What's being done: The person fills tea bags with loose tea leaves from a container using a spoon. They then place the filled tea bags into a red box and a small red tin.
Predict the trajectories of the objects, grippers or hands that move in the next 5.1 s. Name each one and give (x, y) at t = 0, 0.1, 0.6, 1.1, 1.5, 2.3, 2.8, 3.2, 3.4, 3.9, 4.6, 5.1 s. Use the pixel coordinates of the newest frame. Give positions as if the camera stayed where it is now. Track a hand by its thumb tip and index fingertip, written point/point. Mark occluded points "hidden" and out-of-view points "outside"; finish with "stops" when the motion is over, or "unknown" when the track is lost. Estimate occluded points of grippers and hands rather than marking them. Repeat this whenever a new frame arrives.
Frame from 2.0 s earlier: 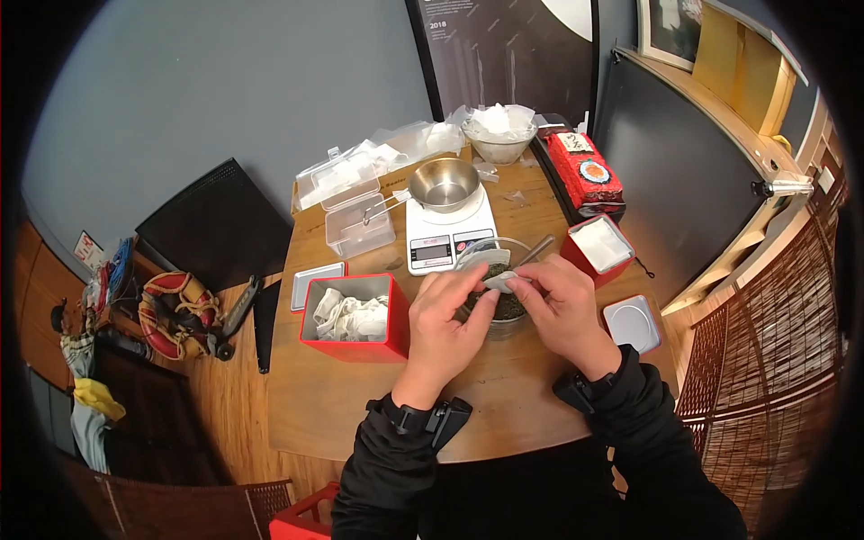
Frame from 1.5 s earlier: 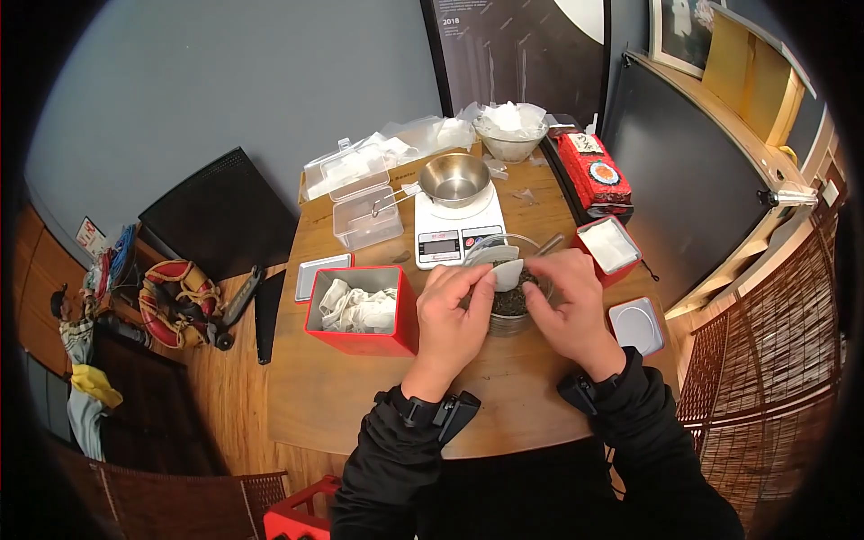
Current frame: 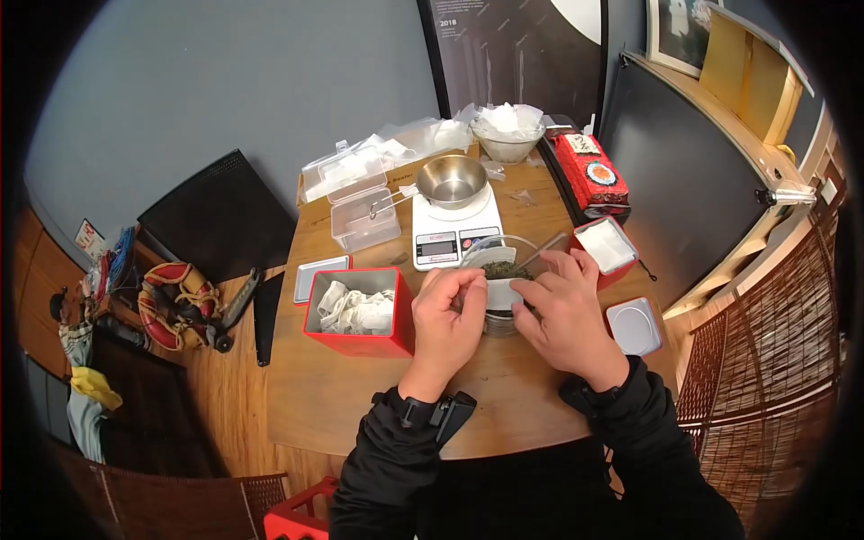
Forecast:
white filled tea bag: (502, 294) (503, 294) (502, 289) (526, 266) (603, 233) (604, 240) stops
left hand: (478, 282)/(479, 275) (478, 283)/(479, 276) (478, 282)/(478, 274) (471, 279)/(469, 272) (471, 280)/(470, 273) (496, 291)/(481, 310) stops
right hand: (522, 307)/(522, 288) (514, 310)/(519, 287) (505, 319)/(519, 288) (550, 280)/(548, 267) (623, 246)/(627, 229) (616, 258)/(625, 246) (609, 266)/(614, 262) (567, 275)/(592, 255) (568, 272)/(592, 259) (606, 309)/(633, 325) (611, 420)/(640, 403) (571, 353)/(579, 337)

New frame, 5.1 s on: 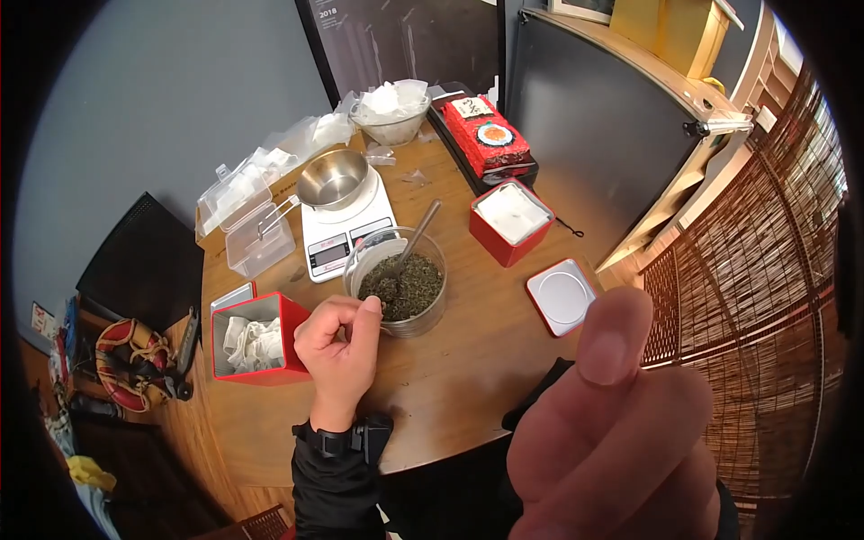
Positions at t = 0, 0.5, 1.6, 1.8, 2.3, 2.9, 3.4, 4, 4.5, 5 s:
white filled tea bag with drawstring: hidden hidden hidden hidden hidden (245, 322) (302, 319) (399, 262) (399, 265) (403, 272)
right hand: (443, 375)/(454, 352) (599, 317)/(592, 347) (438, 253)/(433, 244) (441, 250)/(437, 242) (435, 252)/(433, 247) (434, 257)/(432, 252) (420, 274)/(423, 257) (417, 279)/(406, 261) stops

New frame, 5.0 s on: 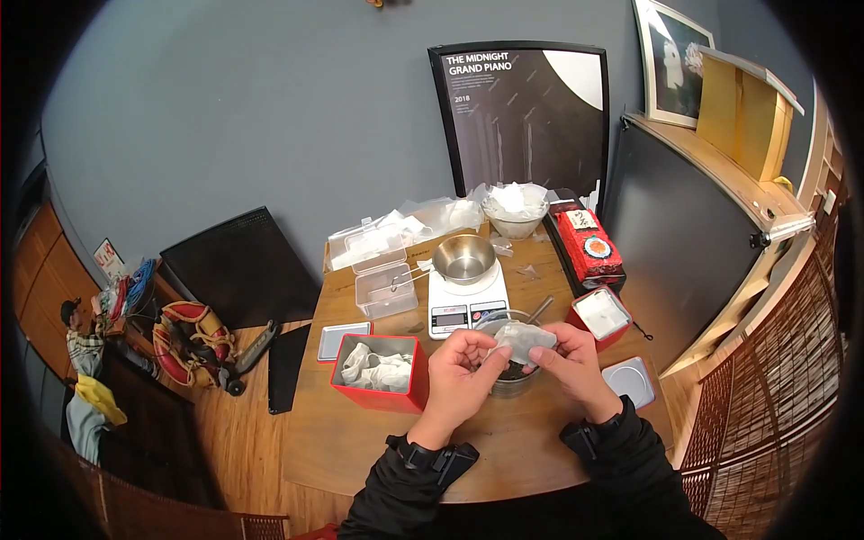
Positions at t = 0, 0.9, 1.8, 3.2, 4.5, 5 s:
white filled tea bag with drawstring: (524, 343) (525, 339) (521, 332) (519, 344) (520, 342) (507, 338)
left hand: (504, 352)/(494, 342) (504, 347)/(503, 335) (486, 345)/(485, 332) (501, 350)/(501, 347) (496, 345)/(498, 335) (496, 352)/(488, 328)
right hand: (533, 351)/(525, 336) (541, 341)/(535, 324) (542, 331)/(531, 325) (528, 344)/(528, 331) (531, 354)/(527, 337) (530, 351)/(522, 343)

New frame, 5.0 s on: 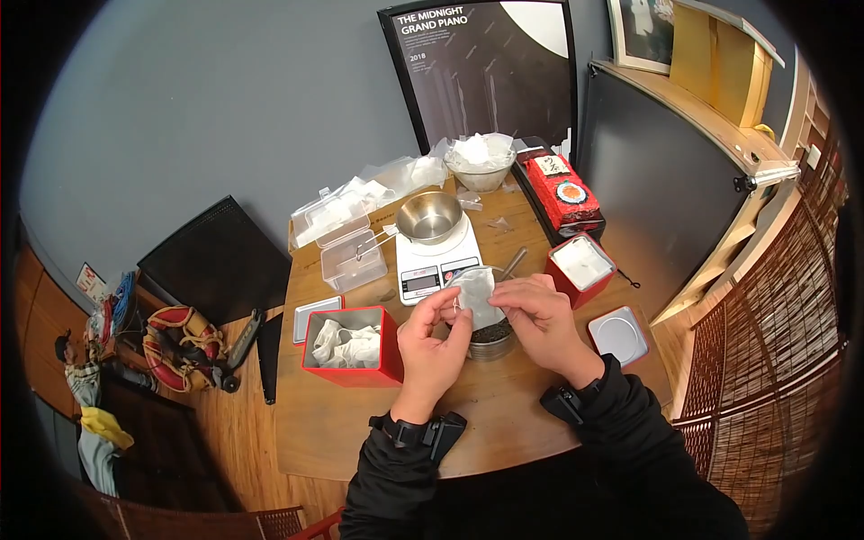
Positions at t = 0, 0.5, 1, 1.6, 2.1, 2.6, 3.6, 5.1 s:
white filled tea bag with drawstring: (478, 297) (483, 303) (484, 314) (488, 319) (473, 315) (480, 315) (472, 313) (497, 306)
left hand: (468, 313)/(456, 289) (469, 315)/(455, 291) (484, 325)/(478, 305) (490, 321)/(479, 317) (468, 314)/(455, 305) (464, 312)/(460, 308) (453, 302)/(462, 302) (473, 324)/(474, 305)
right hand: (506, 309)/(496, 301) (501, 306)/(502, 295) (498, 310)/(500, 303) (494, 314)/(493, 306) (499, 311)/(497, 293) (504, 304)/(500, 289) (511, 308)/(499, 294) (513, 303)/(514, 301)

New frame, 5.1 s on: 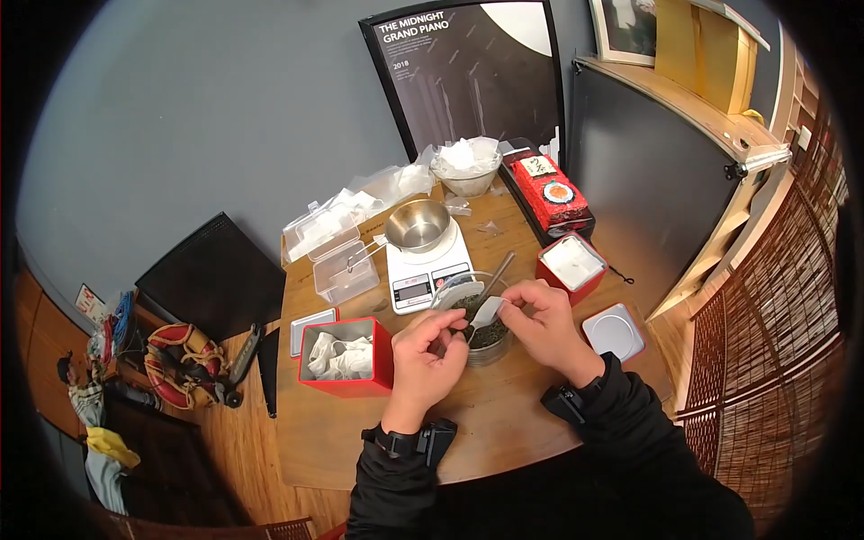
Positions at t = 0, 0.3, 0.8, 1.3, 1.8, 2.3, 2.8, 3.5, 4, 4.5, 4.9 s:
white filled tea bag with drawstring: (486, 312) (483, 314) (478, 308) (474, 310) (472, 322) (455, 306) (438, 308) (451, 330) (457, 323) stops
left hand: (462, 331)/(462, 312) (469, 326)/(466, 315) (460, 319)/(457, 313) (459, 319)/(455, 311) (469, 338)/(460, 319) (436, 312)/(435, 309) (418, 306)/(425, 306) (432, 308)/(449, 305) stops
right hand: (502, 308)/(503, 305) (498, 310)/(501, 307) (491, 314)/(494, 309) (490, 312)/(491, 303) (490, 314)/(487, 307) (496, 310)/(495, 290) (478, 332)/(474, 309) (465, 342)/(463, 328) (470, 334)/(472, 321) (466, 350)/(469, 325) (467, 344)/(474, 324)

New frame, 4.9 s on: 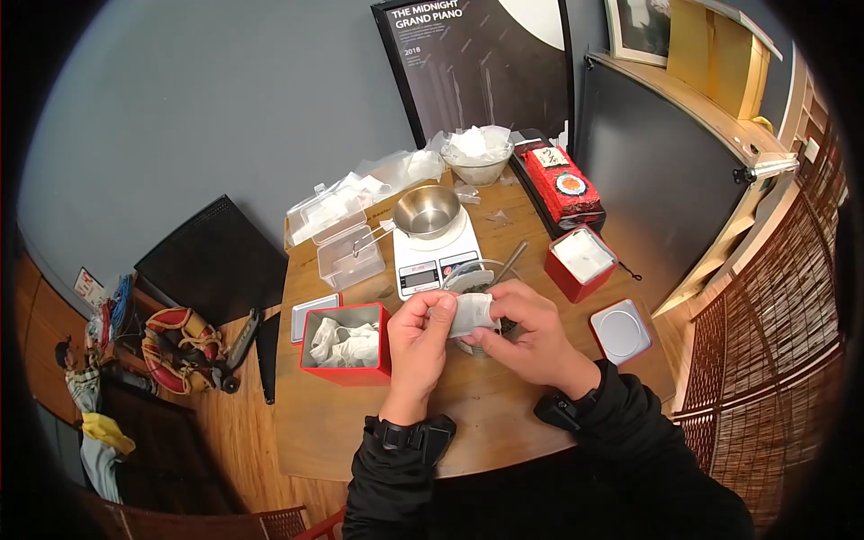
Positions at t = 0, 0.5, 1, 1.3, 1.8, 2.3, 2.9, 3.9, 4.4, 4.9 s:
white filled tea bag with drawstring: (470, 315) (477, 301) (468, 303) (470, 302) (488, 296) (479, 303) (470, 302) (466, 302) (456, 287) (453, 285)
left hand: (445, 299)/(456, 297) (473, 315)/(459, 277) (475, 326)/(463, 288) (473, 326)/(459, 287) (484, 333)/(471, 283) (479, 329)/(465, 285) (471, 323)/(458, 283) (457, 313)/(465, 281) (452, 302)/(455, 269) (446, 302)/(436, 269)
right hand: (478, 333)/(487, 313) (498, 301)/(496, 294) (492, 312)/(495, 307) (492, 312)/(496, 305) (507, 295)/(507, 291) (501, 309)/(499, 308) (511, 290)/(507, 291) (510, 287)/(513, 285) (508, 294)/(508, 287) (501, 311)/(490, 285)

